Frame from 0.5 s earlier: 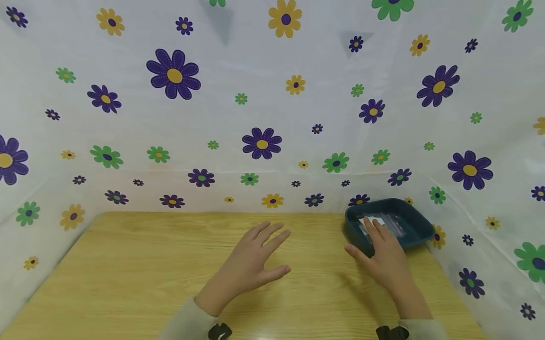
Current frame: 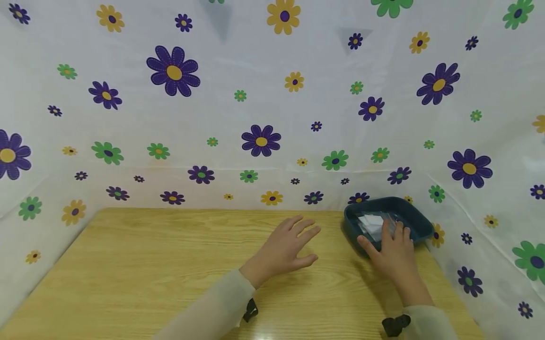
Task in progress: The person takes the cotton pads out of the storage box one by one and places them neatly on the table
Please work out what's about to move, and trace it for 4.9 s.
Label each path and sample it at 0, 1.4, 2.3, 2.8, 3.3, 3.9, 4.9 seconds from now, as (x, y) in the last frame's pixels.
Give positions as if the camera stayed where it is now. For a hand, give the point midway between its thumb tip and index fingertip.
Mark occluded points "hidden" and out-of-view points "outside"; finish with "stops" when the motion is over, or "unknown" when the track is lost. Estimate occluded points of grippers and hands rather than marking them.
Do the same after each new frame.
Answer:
dark teal storage box: (388, 225) (378, 233) (368, 241) (357, 244) (348, 246) (343, 245) (305, 246)
cotton pad in clear zip bag: (376, 226) (368, 231) (357, 241) (348, 244) (337, 247) (331, 247) (297, 249)
left hand: (307, 237) (341, 244) (337, 235) (331, 239) (321, 241) (317, 243) unknown
right hand: (359, 225) (370, 236) (360, 245) (353, 247) (344, 248) (337, 248) (304, 249)

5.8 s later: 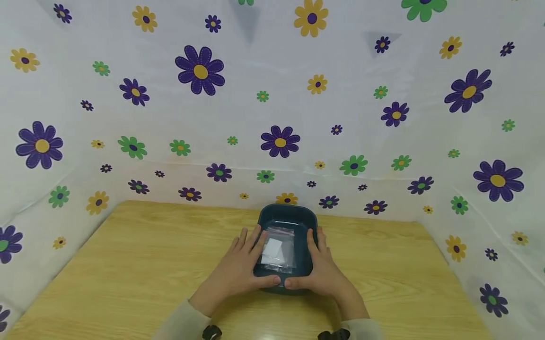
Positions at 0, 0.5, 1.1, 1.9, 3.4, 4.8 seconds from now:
dark teal storage box: (285, 247) (270, 246) (263, 249) (254, 247) stops
cotton pad in clear zip bag: (278, 249) (263, 248) (256, 251) (246, 249) (240, 250) (238, 251)
right hand: (287, 247) (271, 246) (265, 250) (255, 248) (246, 222) (238, 228)

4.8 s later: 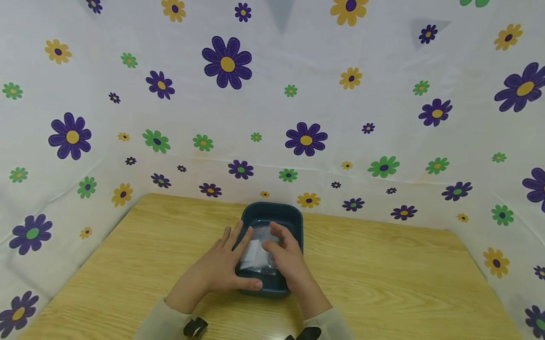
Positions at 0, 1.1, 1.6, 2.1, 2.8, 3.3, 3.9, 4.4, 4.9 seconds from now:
cotton pad in clear zip bag: (259, 251) (258, 249) (257, 245) (272, 242) (304, 241) (323, 235) (327, 235) (328, 236) (325, 241)
right hand: (259, 228) (257, 230) (252, 234) (273, 225) (302, 225) (317, 220) (323, 220) (326, 221) (322, 225)

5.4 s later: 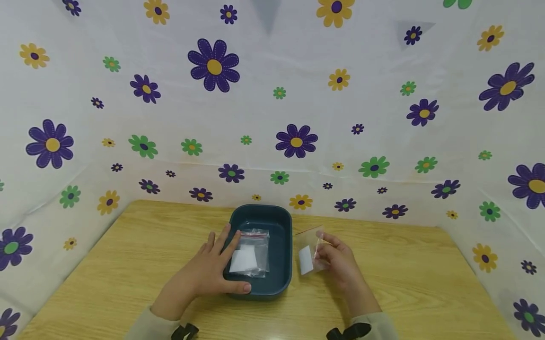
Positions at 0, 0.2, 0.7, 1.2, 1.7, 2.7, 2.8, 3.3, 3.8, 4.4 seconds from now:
cotton pad in clear zip bag: (311, 252) (310, 253) (306, 255) (307, 258) (305, 258) (293, 263) stops
cotton pad in clear zip bag: (250, 253) (250, 253) (250, 253) (250, 253) (250, 253) (250, 253) (250, 253) (250, 253) (240, 252) (240, 250)
right hand: (307, 235) (304, 237) (301, 243) (303, 247) (301, 248) (266, 221) (260, 222) (247, 231) (240, 235) (234, 242)

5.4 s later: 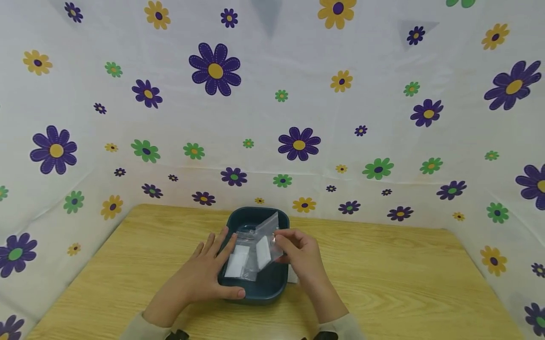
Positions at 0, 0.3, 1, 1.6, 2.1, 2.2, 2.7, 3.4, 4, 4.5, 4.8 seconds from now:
cotton pad in clear zip bag: (268, 243) (277, 241) (306, 245) (318, 241) (327, 241) (329, 243) (336, 247) (336, 262) (335, 267) stops
right hand: (267, 230) (278, 225) (301, 232) (312, 230) (321, 228) (322, 229) (329, 232) (327, 246) (331, 255) stops

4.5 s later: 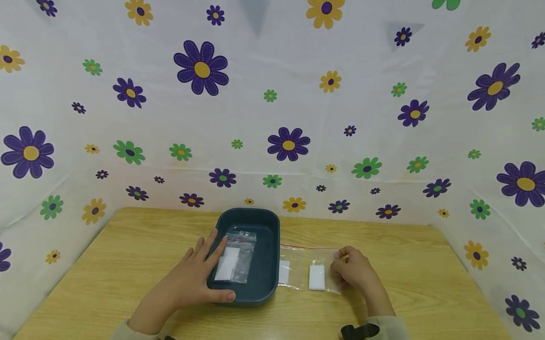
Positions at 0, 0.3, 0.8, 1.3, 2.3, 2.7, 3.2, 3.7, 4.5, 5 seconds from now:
right hand: (322, 257) (323, 257) (323, 255) (322, 251) (289, 233) (269, 220) (264, 224) (250, 228) (247, 232) (245, 233)

